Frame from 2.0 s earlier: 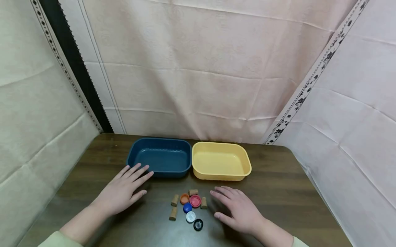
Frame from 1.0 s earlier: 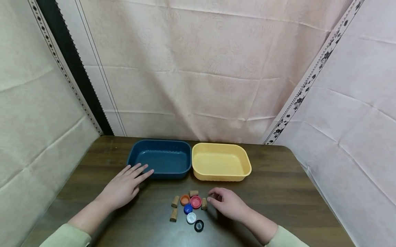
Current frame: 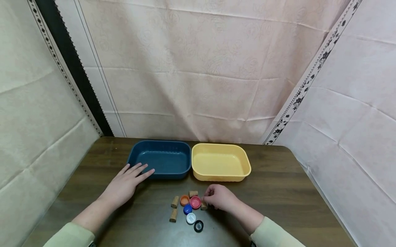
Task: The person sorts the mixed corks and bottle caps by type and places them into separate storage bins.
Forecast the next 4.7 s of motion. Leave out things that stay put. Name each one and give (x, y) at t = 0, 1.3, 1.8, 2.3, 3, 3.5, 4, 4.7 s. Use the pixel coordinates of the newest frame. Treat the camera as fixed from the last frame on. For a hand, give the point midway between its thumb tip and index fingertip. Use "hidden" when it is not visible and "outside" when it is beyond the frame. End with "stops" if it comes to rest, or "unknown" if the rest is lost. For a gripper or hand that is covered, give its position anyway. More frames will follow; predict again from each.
brown cork: (204, 204) (206, 203) (207, 199) (208, 190) (205, 181) (194, 169) (185, 157) (172, 148)
right hand: (202, 200) (202, 200) (205, 195) (206, 186) (204, 179) (194, 167) (185, 155) (172, 146)

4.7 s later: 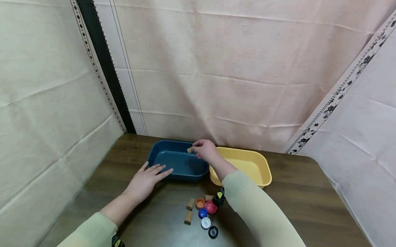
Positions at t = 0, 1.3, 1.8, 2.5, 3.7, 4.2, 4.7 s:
right hand: (191, 147) (188, 153) (188, 154) (189, 150) (192, 159) (197, 173) (204, 192)

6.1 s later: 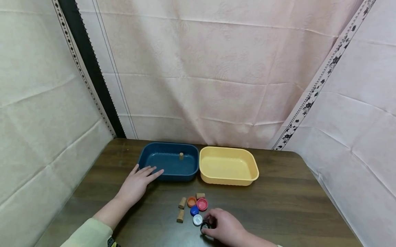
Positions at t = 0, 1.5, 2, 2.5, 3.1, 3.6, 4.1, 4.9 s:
black bottle cap: (205, 228) (210, 222) (209, 213) (209, 205) (211, 190) (212, 173) (214, 161) (212, 156)
right hand: (201, 226) (204, 224) (205, 215) (206, 206) (208, 191) (210, 174) (210, 160) (208, 156)

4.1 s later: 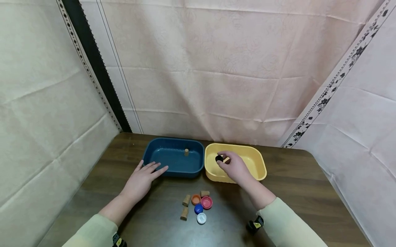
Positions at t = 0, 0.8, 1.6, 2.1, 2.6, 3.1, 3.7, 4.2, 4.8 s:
right hand: (216, 158) (213, 153) (216, 156) (217, 157) (218, 155) (219, 151) (218, 156) (215, 169) (217, 178)

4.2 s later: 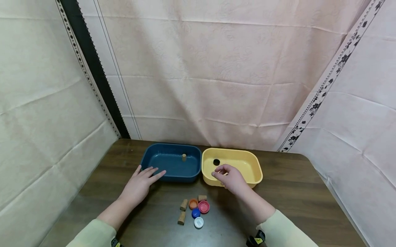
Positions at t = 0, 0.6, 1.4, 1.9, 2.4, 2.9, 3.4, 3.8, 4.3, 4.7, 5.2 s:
red bottle cap: (204, 207) (204, 207) (204, 207) (204, 207) (204, 207) (204, 207) (205, 208) (206, 208) (206, 205) (208, 193) (212, 180)
right hand: (212, 173) (213, 182) (201, 201) (199, 205) (199, 205) (201, 208) (201, 209) (201, 210) (202, 208) (203, 194) (209, 180)

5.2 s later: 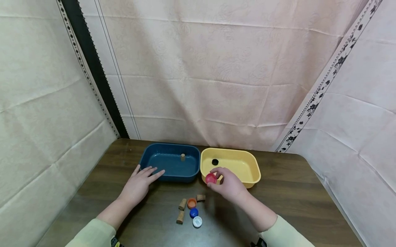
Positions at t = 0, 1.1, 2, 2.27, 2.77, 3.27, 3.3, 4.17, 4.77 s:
red bottle cap: (211, 179) (226, 156) (227, 159) (227, 160) (229, 162) stops
right hand: (208, 179) (223, 155) (224, 160) (224, 162) (226, 164) (227, 163) (227, 163) (226, 159) (218, 166)

